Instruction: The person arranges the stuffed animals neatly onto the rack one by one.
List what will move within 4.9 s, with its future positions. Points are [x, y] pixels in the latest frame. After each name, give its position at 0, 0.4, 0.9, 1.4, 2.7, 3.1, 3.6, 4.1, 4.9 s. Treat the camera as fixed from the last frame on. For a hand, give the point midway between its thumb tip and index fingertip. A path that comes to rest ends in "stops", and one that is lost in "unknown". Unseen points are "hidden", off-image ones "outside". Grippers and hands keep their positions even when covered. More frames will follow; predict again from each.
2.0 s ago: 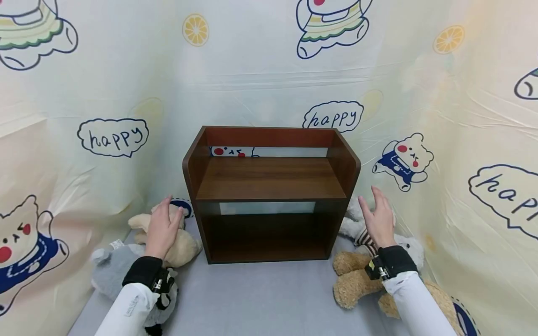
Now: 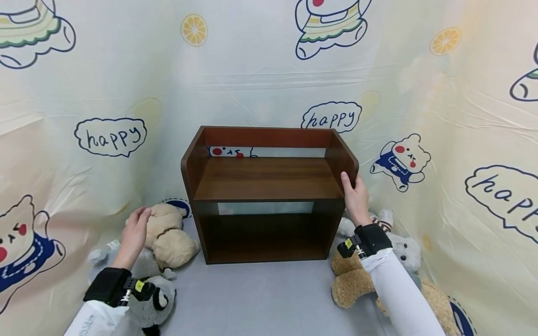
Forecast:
left hand: [135, 208] [126, 214] [125, 221] [124, 231] [122, 258] [128, 268] [132, 279] [138, 288] [145, 296]

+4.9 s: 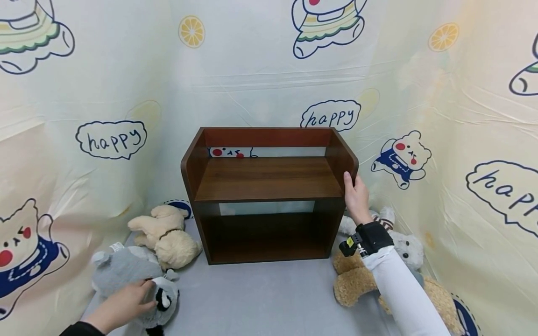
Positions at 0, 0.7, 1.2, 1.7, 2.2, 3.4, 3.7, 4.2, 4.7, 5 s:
gray and white husky plush toy: [138, 281] [138, 281] [138, 280] [137, 279] [137, 277] [132, 276] [130, 274] [124, 275] [126, 281] [134, 283]
left hand: [147, 297] [153, 303] [157, 301] [163, 297] [162, 296] [144, 296] [135, 290] [121, 284] stops

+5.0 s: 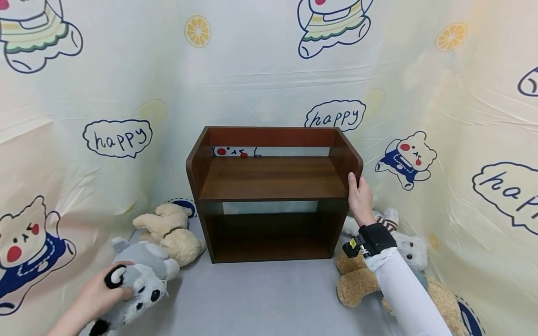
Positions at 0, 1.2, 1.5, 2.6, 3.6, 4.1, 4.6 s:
gray and white husky plush toy: [140, 280] [167, 279] [176, 273] [191, 266] [208, 256] [216, 246] [222, 227]
left hand: [123, 279] [144, 268] [154, 262] [172, 247] [188, 234] [200, 221] [202, 200]

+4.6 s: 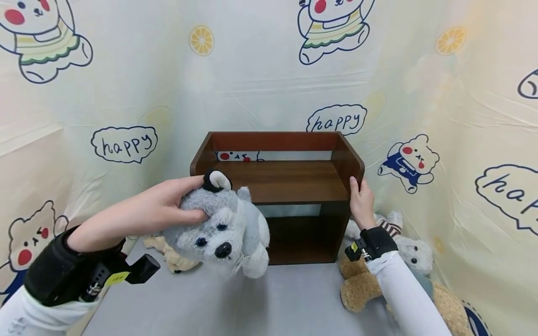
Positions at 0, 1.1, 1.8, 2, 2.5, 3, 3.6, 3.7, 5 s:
gray and white husky plush toy: [224, 229] [222, 172] [225, 167] [227, 169] [229, 165] [228, 162] [230, 162] [230, 162] [233, 157]
left hand: [205, 203] [211, 139] [217, 124] [220, 126] [219, 123] [218, 114] [223, 127] [224, 133] [213, 146]

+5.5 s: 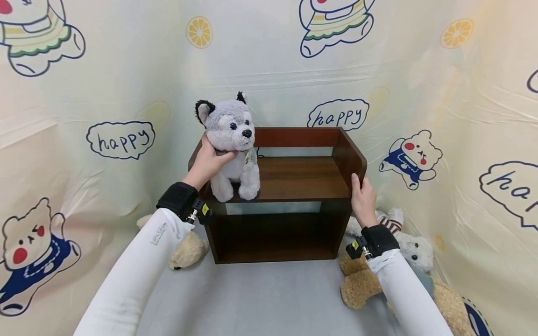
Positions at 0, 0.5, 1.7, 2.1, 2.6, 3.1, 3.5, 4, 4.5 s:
left hand: [213, 140] [216, 137] [219, 135] [222, 135] [222, 140] [214, 148] [216, 164] [213, 174] [212, 180]

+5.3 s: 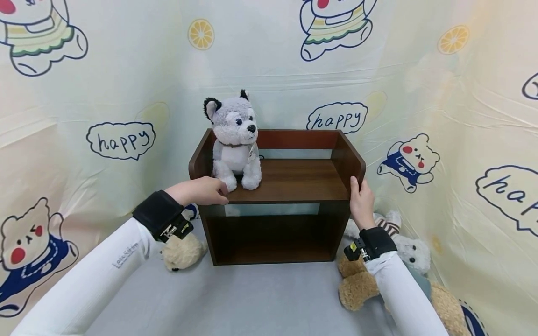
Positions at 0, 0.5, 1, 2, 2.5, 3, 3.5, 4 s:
left hand: [219, 199] [213, 215] [198, 232] [178, 230] [177, 225] [177, 227] [175, 232] [174, 237]

